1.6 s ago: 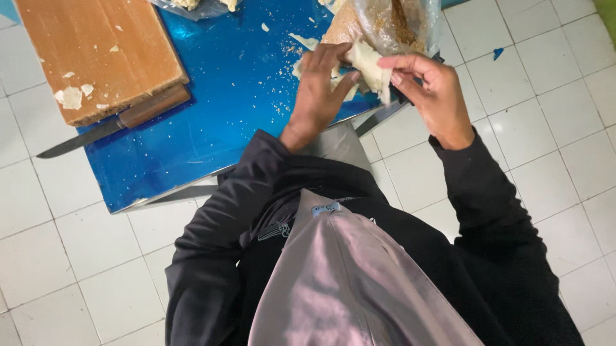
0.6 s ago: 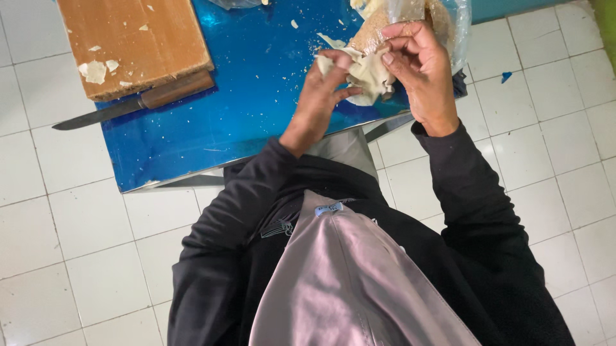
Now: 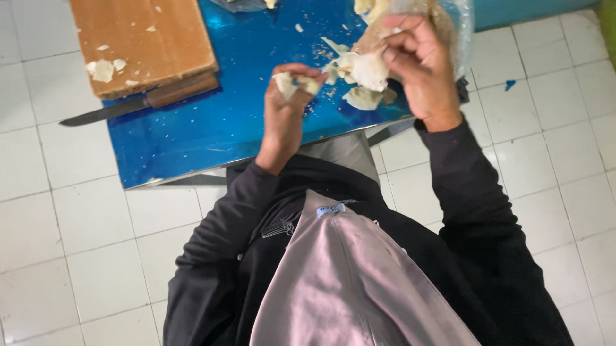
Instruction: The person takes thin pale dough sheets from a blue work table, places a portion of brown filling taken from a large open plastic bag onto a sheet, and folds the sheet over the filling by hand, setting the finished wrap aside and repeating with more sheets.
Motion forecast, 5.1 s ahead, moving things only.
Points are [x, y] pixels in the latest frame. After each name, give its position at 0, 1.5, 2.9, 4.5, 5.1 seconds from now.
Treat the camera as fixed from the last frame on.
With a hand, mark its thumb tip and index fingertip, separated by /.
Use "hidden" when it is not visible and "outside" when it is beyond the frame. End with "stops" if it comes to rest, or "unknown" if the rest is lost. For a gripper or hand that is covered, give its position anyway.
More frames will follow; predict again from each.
thin pale dough sheet: [369, 70] [279, 90] stops
torn pale dough scrap: [294, 85] [249, 101] [323, 54] hidden hidden
left hand: [308, 90]/[302, 67] [237, 104]/[245, 96] [324, 86]/[315, 74] [307, 128]/[293, 95] [310, 129]/[295, 95]
right hand: [383, 58]/[384, 28] [291, 79]/[299, 70] [332, 42]/[332, 31] [386, 2]/[375, 3] [386, 7]/[371, 18]

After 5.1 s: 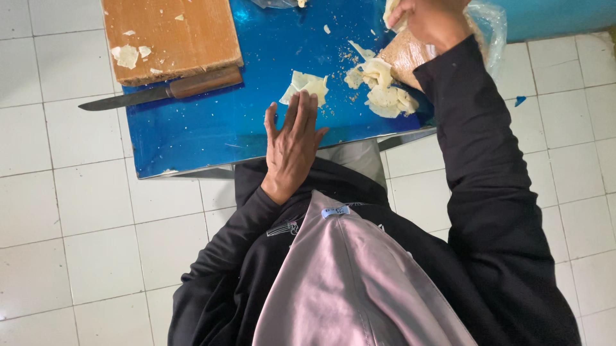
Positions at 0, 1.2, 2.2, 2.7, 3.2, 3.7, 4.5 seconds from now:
left hand: [325, 131]/[313, 95] [320, 131]/[304, 99] [294, 111]/[276, 92] [283, 98]/[280, 93] [299, 95]/[292, 83] [307, 110]/[300, 86] [313, 112]/[304, 87]
right hand: [410, 13]/[393, 23] [334, 69]/[299, 61] [465, 63]/[467, 62] [317, 83]/[320, 82] [337, 96]/[304, 92] [345, 87]/[328, 82] [320, 94]/[315, 87]

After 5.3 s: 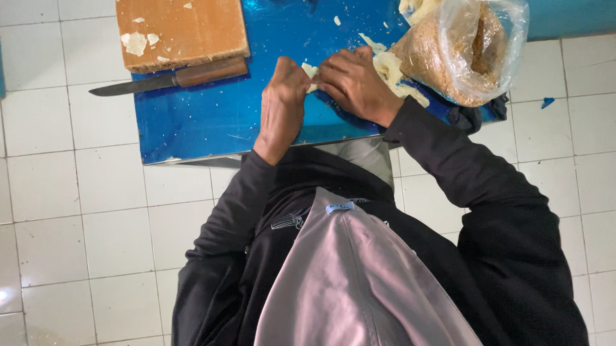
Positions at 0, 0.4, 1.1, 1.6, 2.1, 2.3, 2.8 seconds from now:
left hand: [307, 83]/[305, 82] [308, 88]/[305, 83] [305, 84]/[304, 79] [312, 83]/[305, 77] [309, 90]/[306, 76] [309, 82]/[304, 72] [306, 80]/[304, 67]
right hand: [320, 87]/[319, 81] [317, 91]/[320, 82] [314, 86]/[318, 83] [314, 88]/[318, 77] [312, 82]/[318, 76] [312, 83]/[316, 73] [314, 79]/[317, 67]

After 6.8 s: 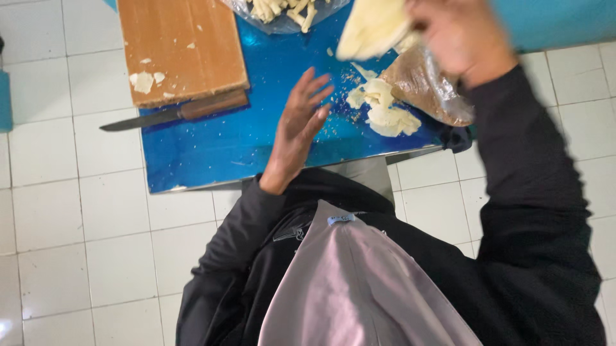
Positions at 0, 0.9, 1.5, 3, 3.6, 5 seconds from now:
folded pale yellow dough sheets: [373, 27] [301, 101] [295, 104] [291, 108] [276, 111] [228, 132]
translucent pale dough sheet: hidden hidden hidden hidden [312, 91] [301, 99]
left hand: [325, 111]/[314, 71] [308, 126]/[290, 86] [306, 117]/[288, 96] [285, 115]/[289, 120] [246, 114]/[255, 124] [289, 120]/[281, 114]
right hand: [412, 10]/outside [307, 116]/[305, 107] [312, 107]/[310, 107] [294, 115]/[295, 110] [337, 87]/[332, 89] [302, 95]/[303, 95]

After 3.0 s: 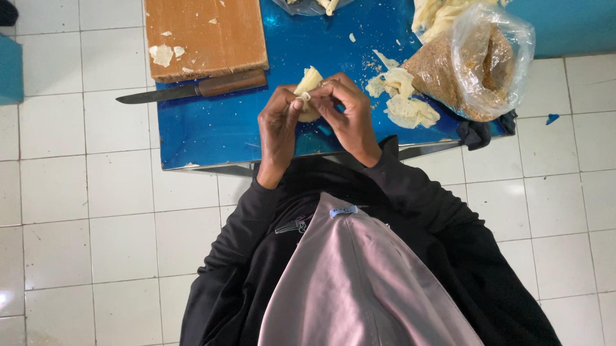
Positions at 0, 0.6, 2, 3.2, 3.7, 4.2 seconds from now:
folded pale yellow dough sheets: [308, 94] [291, 96] [243, 115] stops
translucent pale dough sheet: hidden [329, 79] [316, 86] [317, 98] [318, 88] [324, 90]
left hand: [301, 100]/[304, 107] [261, 98]/[269, 108] [303, 107]/[296, 100] [312, 92]/[313, 91] [303, 91]/[299, 92] [312, 87]/[293, 72]
right hand: [310, 101]/[310, 97] [355, 77]/[349, 78] [318, 82]/[320, 83] [319, 89]/[320, 84] [341, 75]/[337, 74] [343, 74]/[343, 70]

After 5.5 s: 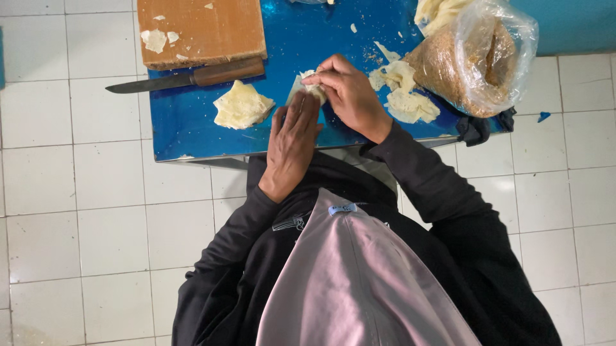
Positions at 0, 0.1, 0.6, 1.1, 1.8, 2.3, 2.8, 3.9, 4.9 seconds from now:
left hand: [320, 127]/[318, 96] [320, 129]/[315, 97] [320, 131]/[316, 98] [319, 133]/[315, 97] [317, 131]/[316, 102] [313, 132]/[308, 101] [314, 133]/[306, 101] [312, 132]/[304, 102] [288, 106]/[282, 98]
right hand: [319, 84]/[305, 80] [317, 85]/[307, 79] [319, 72]/[320, 69] [409, 57]/[394, 60] [441, 20]/[433, 16] [450, 15]/[435, 13] [431, 25]/[412, 26] [338, 76]/[312, 64] [491, 84]/[483, 82]

